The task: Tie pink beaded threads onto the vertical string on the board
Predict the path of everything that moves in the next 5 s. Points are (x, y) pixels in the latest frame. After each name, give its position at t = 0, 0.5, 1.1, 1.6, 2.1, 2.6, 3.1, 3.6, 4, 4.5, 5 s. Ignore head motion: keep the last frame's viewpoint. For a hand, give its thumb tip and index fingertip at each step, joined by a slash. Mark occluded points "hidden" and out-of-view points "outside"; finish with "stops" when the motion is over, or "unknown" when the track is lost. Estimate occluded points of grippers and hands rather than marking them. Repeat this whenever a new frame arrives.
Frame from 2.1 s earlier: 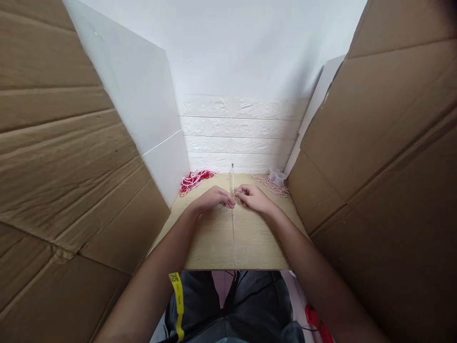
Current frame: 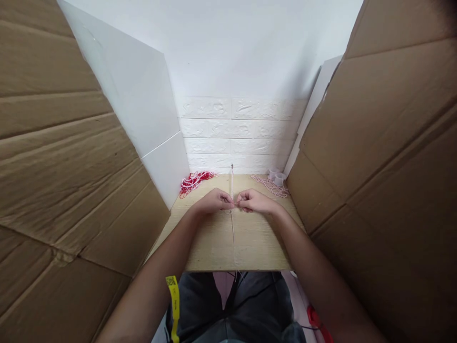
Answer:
thin pink beaded thread: (234, 203) (237, 200) (237, 201) (237, 199) (235, 200) (235, 198) (236, 200) (236, 203) (235, 203) (236, 203) (250, 190)
left hand: (235, 208)/(235, 209) (236, 205)/(236, 207) (234, 203)/(232, 207) (231, 200)/(228, 204) (232, 198)/(227, 203) (228, 194)/(220, 199) (233, 199)/(230, 205) (234, 205)/(233, 209) stops
right hand: (238, 207)/(240, 209) (244, 202)/(243, 205) (243, 204)/(241, 205) (245, 199)/(244, 201) (241, 202)/(239, 204) (239, 203)/(240, 205) (238, 205)/(240, 207) (241, 208)/(240, 209) (242, 210)/(242, 210) (246, 210)/(245, 210) (267, 180)/(269, 185)

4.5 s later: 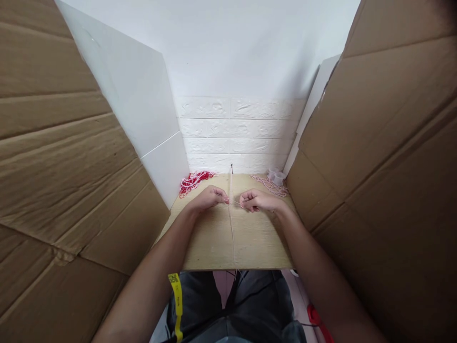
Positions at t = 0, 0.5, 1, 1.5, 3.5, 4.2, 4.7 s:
thin pink beaded thread: (236, 202) (249, 190) (251, 194) (241, 200) (236, 202) stops
left hand: (230, 202)/(230, 204) (233, 203)/(231, 206) (237, 208)/(235, 215) (237, 208)/(235, 218) (226, 188)/(224, 196) stops
right hand: (246, 210)/(244, 209) (267, 180)/(268, 184) (283, 166)/(285, 179) (242, 192)/(247, 199) unknown

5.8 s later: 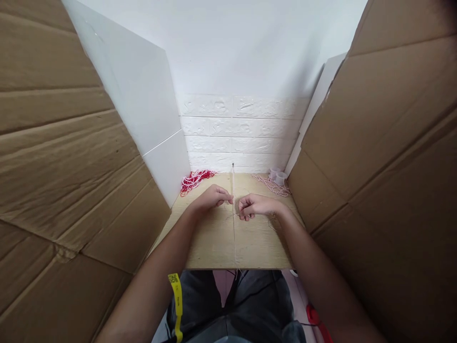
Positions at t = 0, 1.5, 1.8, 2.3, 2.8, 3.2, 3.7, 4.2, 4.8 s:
left hand: (233, 199)/(230, 205) (234, 213)/(236, 212) (234, 213)/(235, 212) (230, 207)/(225, 208) (214, 193)/(212, 194) (230, 202)/(231, 202) (231, 207)/(231, 207) (214, 195)/(214, 196) (228, 206)/(229, 206)

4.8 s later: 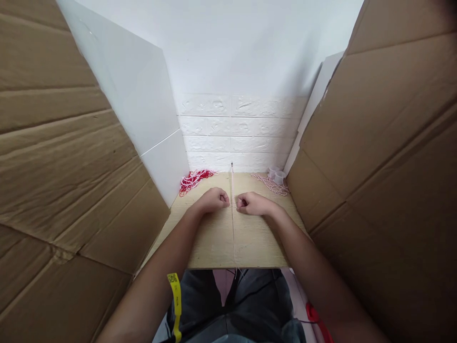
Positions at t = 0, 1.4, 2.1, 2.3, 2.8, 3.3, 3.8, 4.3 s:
left hand: (227, 205)/(228, 206) (225, 199)/(228, 197) (227, 204)/(227, 205) (226, 201)/(226, 202) (214, 192)/(214, 196) (229, 194)/(225, 192) (229, 195)/(223, 196) (225, 202)/(223, 199)

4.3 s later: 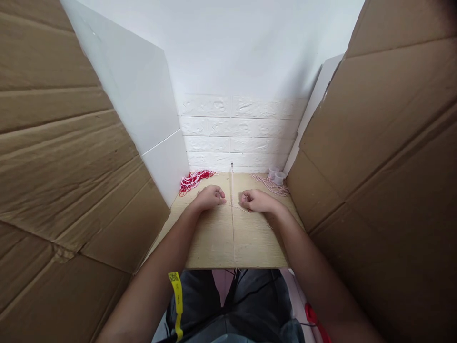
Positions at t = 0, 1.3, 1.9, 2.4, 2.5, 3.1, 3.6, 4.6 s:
left hand: (225, 203)/(223, 199) (228, 211)/(226, 212) (229, 207)/(229, 209) (229, 207)/(230, 209) (229, 208)/(229, 209) (230, 211)/(226, 212) (229, 210)/(227, 212) (228, 208)/(229, 210)
right hand: (246, 207)/(245, 207) (244, 218)/(245, 215) (241, 215)/(240, 215) (243, 216)/(241, 215) (243, 217)/(242, 215) (242, 215)/(240, 214) (238, 216)/(239, 213) (240, 212)/(239, 211)

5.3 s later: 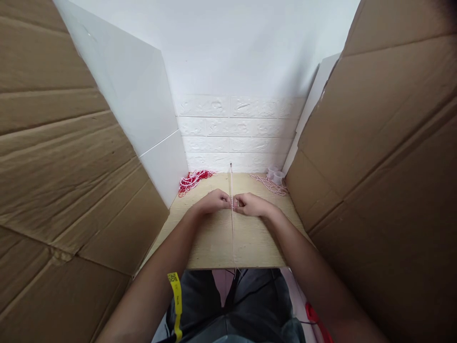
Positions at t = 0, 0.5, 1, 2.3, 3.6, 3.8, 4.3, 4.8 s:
thin pink beaded thread: (233, 207) (233, 208) (233, 207) (233, 206) (231, 201) (231, 199) (233, 195) (236, 190)
left hand: (233, 207)/(230, 210) (230, 207)/(230, 209) (227, 205)/(225, 209) (226, 207)/(224, 210) (239, 206)/(235, 202) (241, 202)/(238, 199) (234, 193)/(233, 196) (228, 185)/(215, 194)
right hand: (236, 211)/(237, 209) (240, 211)/(237, 211) (241, 209)/(240, 209) (241, 206)/(238, 203) (229, 205)/(229, 196) (229, 208)/(228, 195) (237, 195)/(231, 186) (245, 186)/(244, 186)

